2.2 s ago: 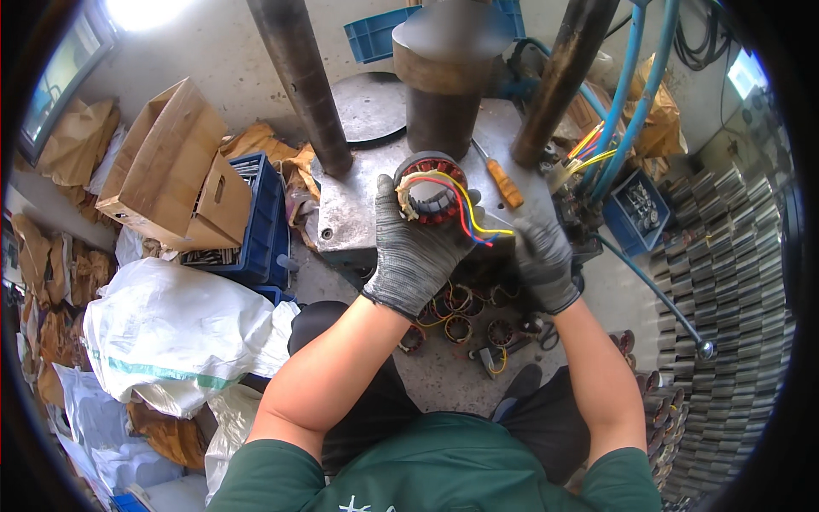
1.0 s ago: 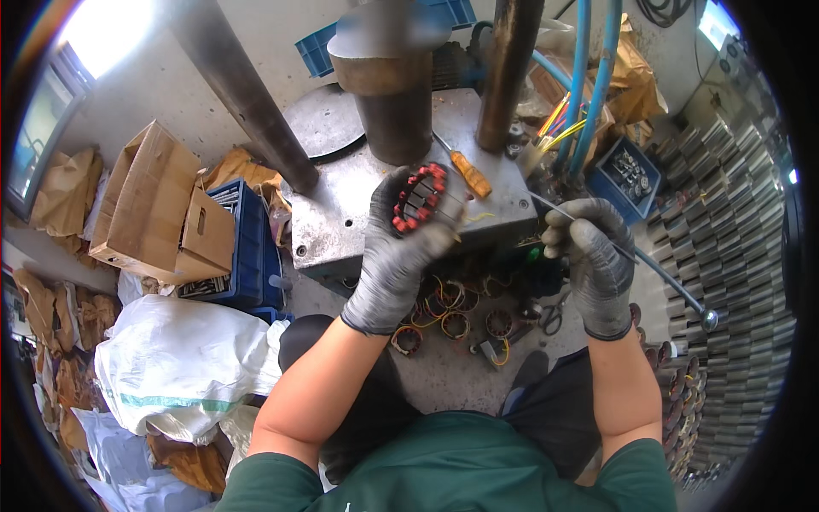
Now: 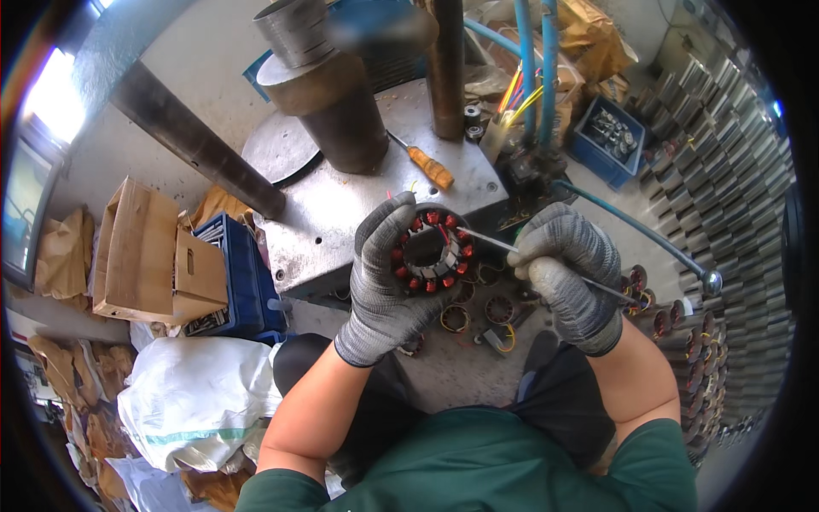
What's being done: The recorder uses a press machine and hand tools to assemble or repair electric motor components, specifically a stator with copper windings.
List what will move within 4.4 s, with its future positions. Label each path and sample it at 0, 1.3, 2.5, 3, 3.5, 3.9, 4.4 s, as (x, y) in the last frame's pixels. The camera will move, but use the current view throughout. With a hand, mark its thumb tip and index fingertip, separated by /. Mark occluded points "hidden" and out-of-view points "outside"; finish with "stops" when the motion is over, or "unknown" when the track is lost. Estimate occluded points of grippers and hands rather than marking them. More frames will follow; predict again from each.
motor stator with copper windings and colored leads: (431, 250) (427, 252) (433, 250) (420, 244) (428, 253) (446, 249) (463, 265)
thin metal rod tool: (548, 265) (536, 279) (525, 273) (564, 249) (513, 252) (538, 255) (536, 247)
left hand: (454, 285)/(405, 208) (449, 283)/(403, 219) (450, 275)/(418, 214) (445, 280)/(386, 204) (459, 298)/(386, 207) (462, 299)/(404, 203) (463, 305)/(444, 209)
right hand: (535, 268)/(525, 258) (511, 277)/(515, 269) (507, 267)/(504, 262) (541, 248)/(531, 239) (472, 264)/(470, 242) (479, 262)/(487, 229) (487, 248)/(486, 219)

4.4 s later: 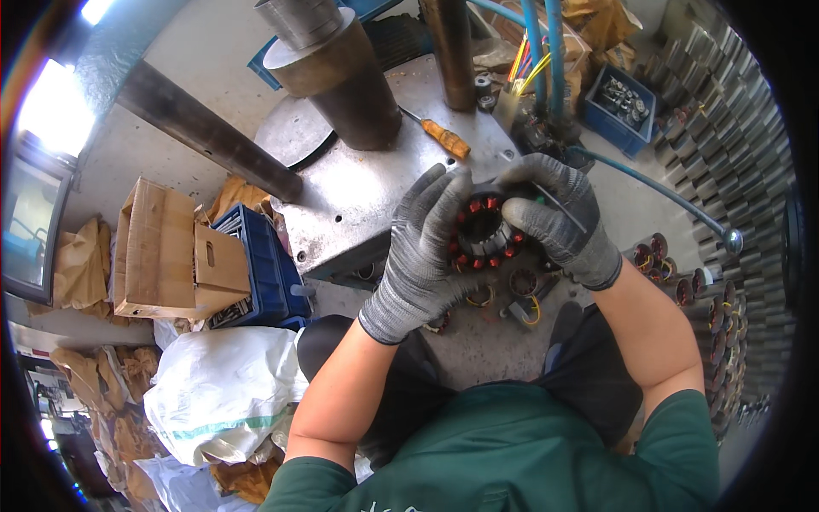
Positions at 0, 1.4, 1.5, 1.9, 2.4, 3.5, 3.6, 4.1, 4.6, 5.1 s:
motor stator with copper windings and colored leads: (486, 228) (459, 218) (462, 219) (465, 216) (468, 217) (423, 188) (431, 187) (432, 184) stops
thin metal rod tool: (558, 206) (537, 254) (539, 254) (539, 246) (534, 227) (473, 199) (464, 200) hidden hidden hidden
left hand: (488, 271)/(463, 171) (466, 235)/(455, 189) (464, 234)/(457, 190) (458, 245)/(464, 197) (456, 246)/(465, 202) (419, 196)/(422, 164) (431, 209)/(433, 163) (448, 203)/(428, 154) stops
right hand: (509, 209)/(506, 181) (525, 258)/(514, 246) (524, 260)/(513, 247) (520, 257)/(511, 246) (529, 237)/(513, 235) (496, 200)/(481, 196) (482, 202)/(468, 198) (469, 212)/(459, 203) (468, 222)/(456, 210) (475, 213)/(464, 204)

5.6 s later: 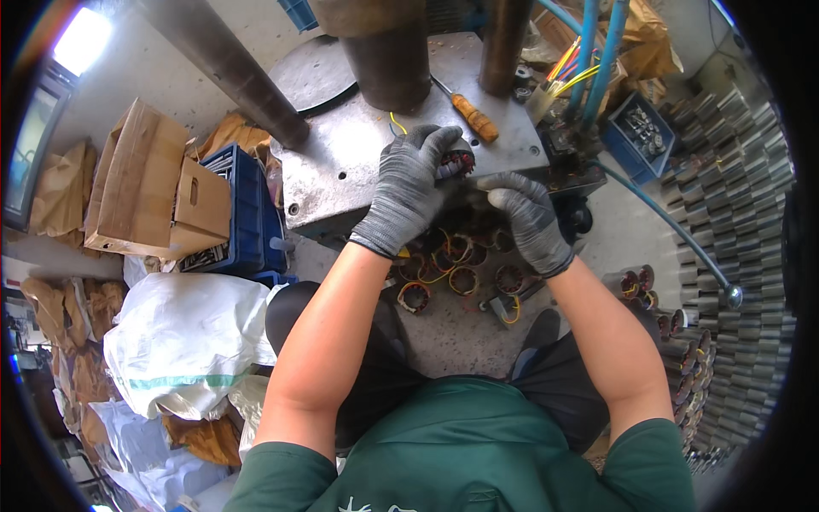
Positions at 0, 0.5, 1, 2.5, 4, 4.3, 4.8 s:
motor stator with copper windings and colored leads: (454, 161) (437, 158) (446, 168) (487, 185) (471, 194) (453, 184) (439, 167)
thin metal rod tool: hidden (518, 192) hidden (536, 195) (542, 218) (534, 205) hidden
left hand: (460, 185)/(451, 131) (431, 185)/(428, 126) (461, 208)/(423, 130) (465, 199)/(439, 144) (453, 194)/(472, 172) (480, 236)/(411, 135) (465, 215)/(376, 126)
right hand: (495, 197)/(481, 187) (510, 194)/(498, 184) (566, 184)/(553, 168) (527, 195)/(501, 171) (501, 221)/(497, 161) (501, 209)/(499, 145) (442, 169)/(439, 146)

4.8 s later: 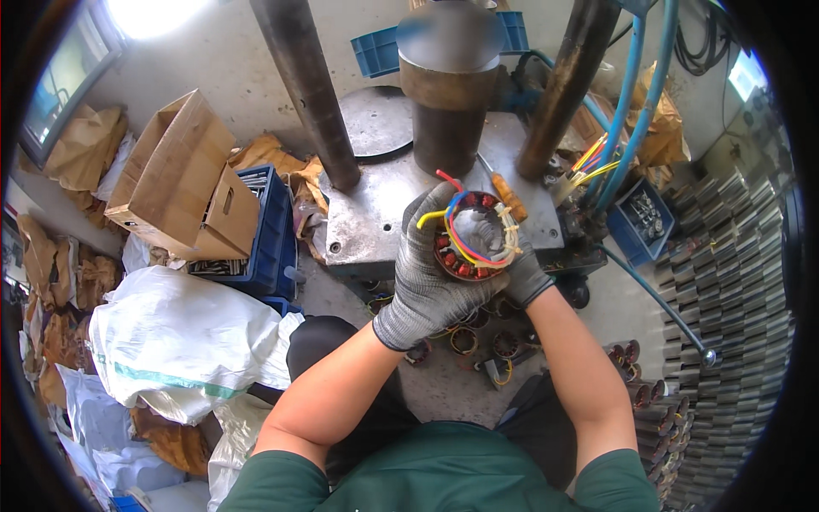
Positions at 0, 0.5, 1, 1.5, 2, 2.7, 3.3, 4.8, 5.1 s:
motor stator with copper windings and colored leads: (475, 236) (496, 259) (527, 249) (536, 261) (541, 261) (535, 273) (523, 274) (416, 199) (410, 199)
left hand: (499, 281)/(446, 195) (510, 298)/(488, 206) (508, 265)/(500, 218) (528, 272)/(537, 246) (530, 281)/(539, 259) (514, 271)/(529, 225) (510, 259)/(509, 216) (387, 197)/(417, 183) (366, 190)/(423, 190)
right hand: (471, 236)/(471, 215) (546, 213)/(488, 219) (569, 246)/(523, 221) (561, 252)/(519, 239) (545, 282)/(518, 244) (529, 298)/(527, 242) (509, 299)/(516, 243) (488, 256)/(484, 233) (483, 255)/(476, 241)

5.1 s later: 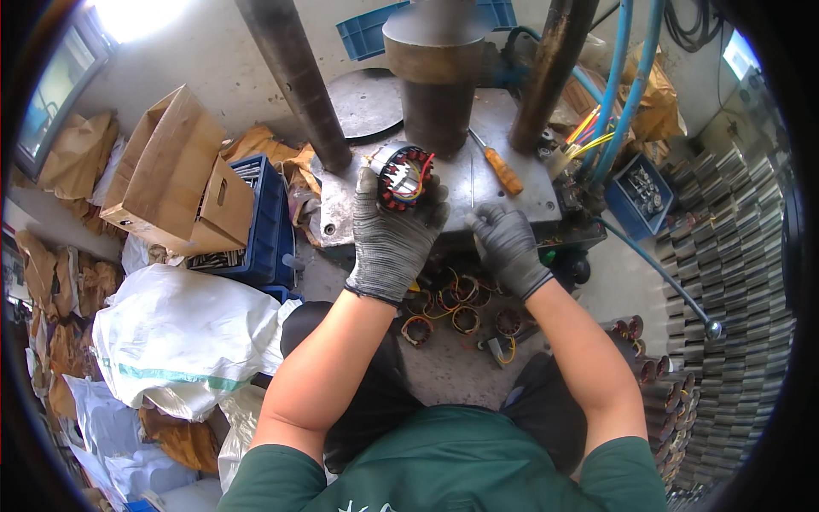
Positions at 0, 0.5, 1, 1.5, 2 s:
motor stator with copper windings and colored leads: (401, 177) (424, 178) (461, 186) (480, 211) (498, 225)
thin metal rod tool: (472, 196) (537, 220) (523, 276) (549, 308) (529, 315)
left hand: (355, 170)/(414, 166) (377, 176)/(425, 169) (413, 180)/(468, 173) (516, 249)/(452, 172) (514, 249)/(479, 182)
right hand: (479, 231)/(471, 217) (595, 208)/(590, 189) (506, 272)/(494, 264) (534, 307)/(526, 282) (505, 312)/(505, 295)

